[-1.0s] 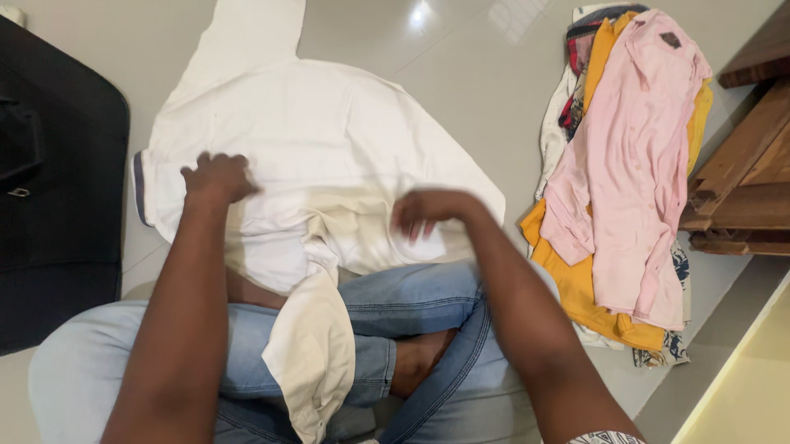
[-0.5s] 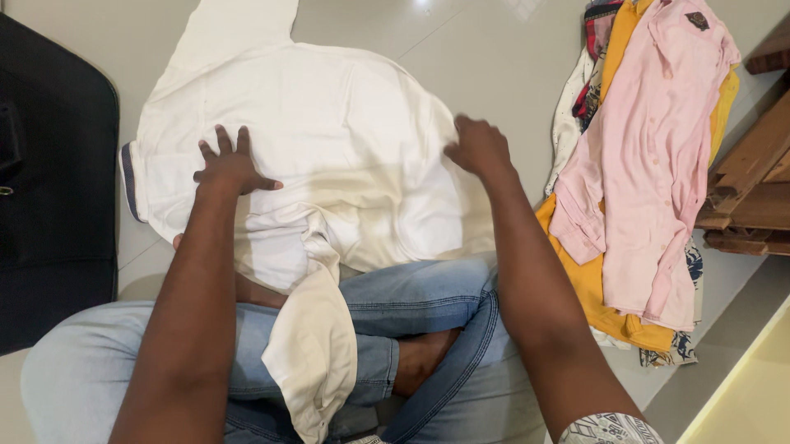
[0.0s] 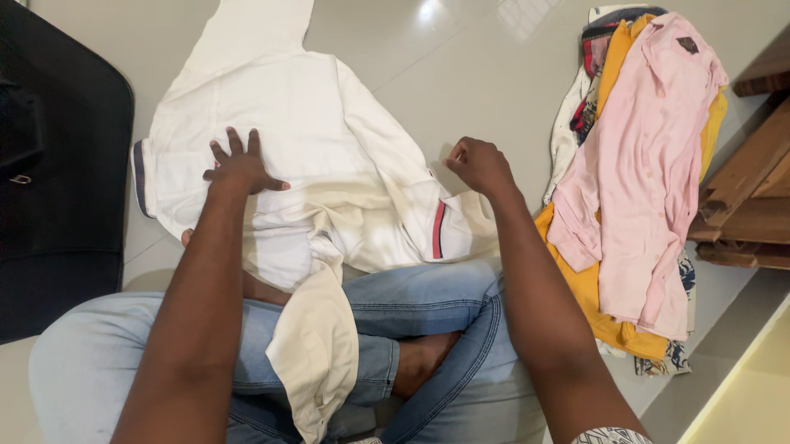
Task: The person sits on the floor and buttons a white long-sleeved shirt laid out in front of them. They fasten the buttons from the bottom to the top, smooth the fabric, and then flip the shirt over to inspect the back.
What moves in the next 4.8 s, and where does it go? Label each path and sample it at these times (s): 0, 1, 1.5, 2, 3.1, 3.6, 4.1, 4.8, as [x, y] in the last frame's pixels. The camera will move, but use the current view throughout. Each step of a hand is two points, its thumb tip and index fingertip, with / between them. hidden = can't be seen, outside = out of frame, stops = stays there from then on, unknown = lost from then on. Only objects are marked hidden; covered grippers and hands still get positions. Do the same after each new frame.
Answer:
white long-sleeved shirt: [323, 160] [345, 147] [349, 116] [363, 131] [351, 141] [349, 140] [358, 144] [358, 139]
left hand: [287, 189]/[251, 128] [280, 135]/[251, 103] [275, 86]/[246, 57] [231, 178]/[165, 157] [221, 188]/[210, 187] [199, 218]/[185, 208] [198, 222]/[195, 214] [285, 198]/[278, 175]
right hand: [440, 164]/[452, 161] [452, 174]/[470, 141] [457, 151]/[486, 114] [407, 211]/[413, 194] [493, 216]/[482, 212] [488, 216]/[483, 213] [490, 220]/[483, 211] [516, 161]/[540, 150]

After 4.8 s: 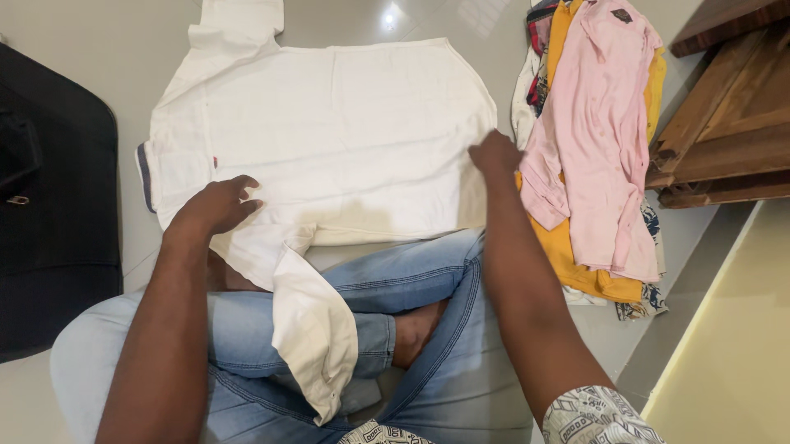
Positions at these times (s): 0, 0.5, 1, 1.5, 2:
white long-sleeved shirt: [321, 146] [325, 144] [327, 143] [336, 139] [333, 136]
right hand: [473, 150]/[494, 137] [477, 129]/[480, 131] [475, 154]/[481, 154] [514, 137]/[525, 130] [500, 121]/[510, 118]

